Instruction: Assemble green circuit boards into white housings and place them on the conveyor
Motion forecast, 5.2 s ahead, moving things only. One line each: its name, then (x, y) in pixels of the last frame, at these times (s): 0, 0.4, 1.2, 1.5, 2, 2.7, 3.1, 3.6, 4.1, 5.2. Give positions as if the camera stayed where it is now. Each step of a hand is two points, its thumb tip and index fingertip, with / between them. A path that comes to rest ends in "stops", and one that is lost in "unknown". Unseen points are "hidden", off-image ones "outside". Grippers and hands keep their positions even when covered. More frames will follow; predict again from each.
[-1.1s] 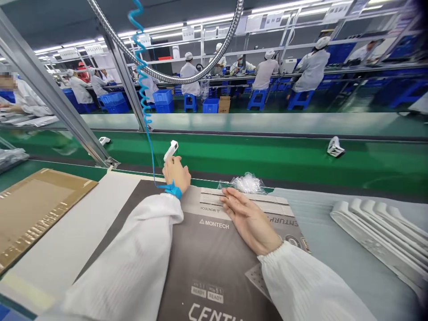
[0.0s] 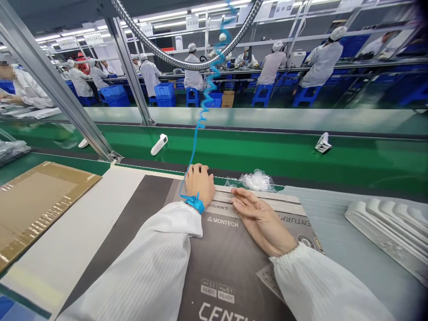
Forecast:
white housing with green circuit board: (323, 143) (323, 143) (323, 143) (323, 143) (323, 143) (323, 143) (243, 137) hidden (213, 188) hidden
right hand: (236, 201)/(237, 190) (236, 201)/(237, 190) (236, 202)/(237, 190) (235, 202)/(237, 190) (236, 202)/(238, 191) (264, 146)/(269, 142) (261, 145)/(262, 140) (273, 163)/(262, 162) (249, 200)/(250, 207) (279, 181)/(279, 180)

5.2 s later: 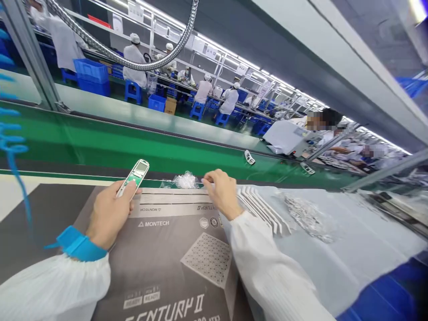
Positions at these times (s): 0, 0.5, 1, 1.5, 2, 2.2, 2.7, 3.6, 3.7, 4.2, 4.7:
white housing with green circuit board: hidden (136, 185) (141, 174) (182, 201) (194, 204) (185, 195) (189, 211) (175, 192) (169, 193) (123, 157) (108, 142)
white plastic housing cover: hidden (244, 202) (158, 212) (175, 209) (191, 212) (180, 202) (186, 218) (173, 198) (168, 195) (123, 157) (110, 142)
right hand: (202, 179)/(202, 178) (243, 206)/(244, 212) (170, 214)/(169, 194) (182, 213)/(182, 189) (203, 180)/(191, 192) (201, 176)/(186, 187) (196, 182)/(187, 202) (188, 182)/(175, 185) (188, 182)/(177, 182) (178, 186)/(172, 185) (177, 188)/(172, 185)

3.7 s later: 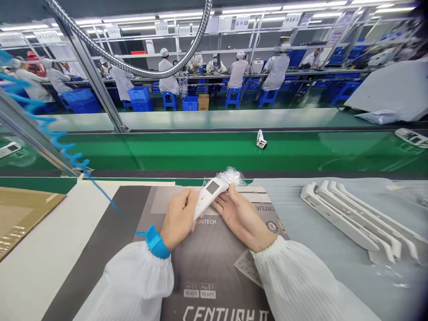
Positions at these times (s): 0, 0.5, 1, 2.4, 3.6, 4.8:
white housing with green circuit board: (210, 193) (166, 161) (154, 149) stops
white plastic housing cover: (210, 194) (166, 161) (155, 149) stops
white housing with green circuit board: (261, 139) (261, 139) (261, 139) (261, 139) (211, 202) (198, 184)
left hand: (201, 190)/(204, 198) (168, 166)/(166, 164) (173, 176)/(171, 171) (185, 191)/(185, 186) (204, 203)/(217, 193) (199, 191)/(203, 194)
right hand: (231, 179)/(217, 180) (220, 184)/(214, 183) (219, 187)/(213, 183) (224, 150)/(223, 150) (214, 199)/(204, 195) (217, 197)/(215, 205)

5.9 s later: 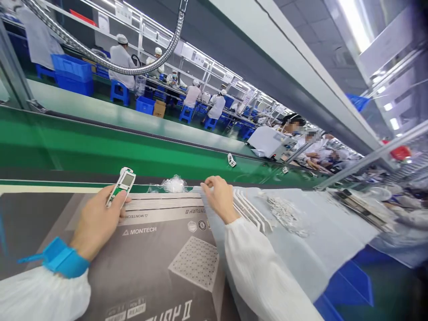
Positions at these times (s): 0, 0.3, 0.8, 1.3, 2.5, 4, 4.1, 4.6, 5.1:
white housing with green circuit board: (122, 185) (125, 187) (126, 186) (143, 183) (172, 214) (65, 144) stops
white plastic housing cover: hidden (233, 217) (229, 216) (166, 196) (172, 219) (67, 146) stops
left hand: (126, 192)/(127, 197) (128, 192)/(129, 199) (129, 192)/(130, 199) (136, 191)/(140, 184) (173, 229)/(158, 225) (111, 178)/(105, 175) (120, 189)/(114, 185) (128, 201)/(126, 195) (129, 203)/(126, 197)
right hand: (204, 184)/(205, 185) (229, 202)/(230, 207) (219, 199)/(216, 196) (179, 188)/(174, 185) (186, 185)/(178, 198) (167, 188)/(158, 192) (165, 189)/(158, 192) (150, 208)/(154, 195) (147, 208)/(151, 195)

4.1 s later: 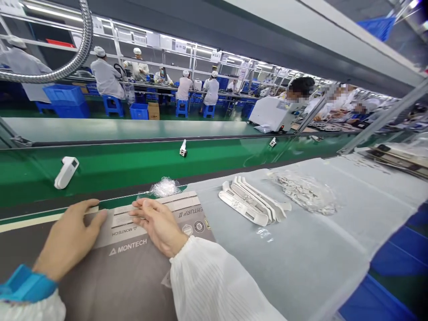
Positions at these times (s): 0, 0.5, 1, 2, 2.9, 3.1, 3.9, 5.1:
white housing with green circuit board: (183, 148) (183, 148) (183, 148) (183, 148) (140, 203) (138, 204) (78, 201) (84, 202)
white plastic housing cover: hidden hidden hidden hidden hidden hidden (234, 205) (155, 264)
left hand: (103, 208)/(99, 204) (113, 218)/(112, 211) (115, 219)/(112, 213) (107, 224)/(105, 207) (121, 220)/(126, 220) (117, 218)/(122, 215) (85, 204)/(94, 203) (95, 206)/(98, 201)
right hand: (141, 200)/(139, 204) (128, 224)/(135, 208) (128, 223)/(132, 208) unknown

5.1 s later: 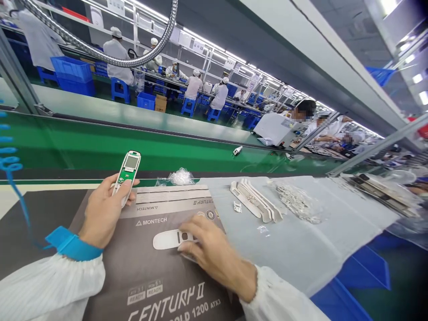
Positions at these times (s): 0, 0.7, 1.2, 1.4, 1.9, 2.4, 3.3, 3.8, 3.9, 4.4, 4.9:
white housing with green circuit board: (126, 174) (160, 206) (118, 179) (118, 181) (120, 179) (120, 180) (125, 177) (160, 188) (161, 187) (186, 200) (162, 194)
white plastic housing cover: (173, 239) (158, 212) (158, 212) (158, 212) (158, 212) (158, 212) (155, 202) (164, 195) (165, 196) (187, 207) (163, 199)
small white button piece: (237, 207) (216, 210) (217, 207) (175, 209) (149, 211) hidden hidden hidden hidden hidden hidden
left hand: (136, 179)/(133, 176) (166, 211)/(156, 221) (137, 185)/(127, 199) (136, 186)/(126, 199) (137, 185)/(127, 198) (136, 185)/(127, 197) (119, 173)/(132, 185) (163, 199)/(164, 188) (165, 197)/(165, 188) (184, 219)/(173, 205) (169, 199)/(167, 185)
right hand: (183, 236)/(182, 228) (218, 210)/(218, 213) (213, 207)/(212, 203) (177, 210)/(173, 204) (154, 212)/(153, 209) (152, 204)/(150, 207) (157, 179)/(160, 186) (171, 187)/(166, 180) (173, 185)/(168, 178) (194, 176)/(183, 191) (171, 183)/(158, 188)

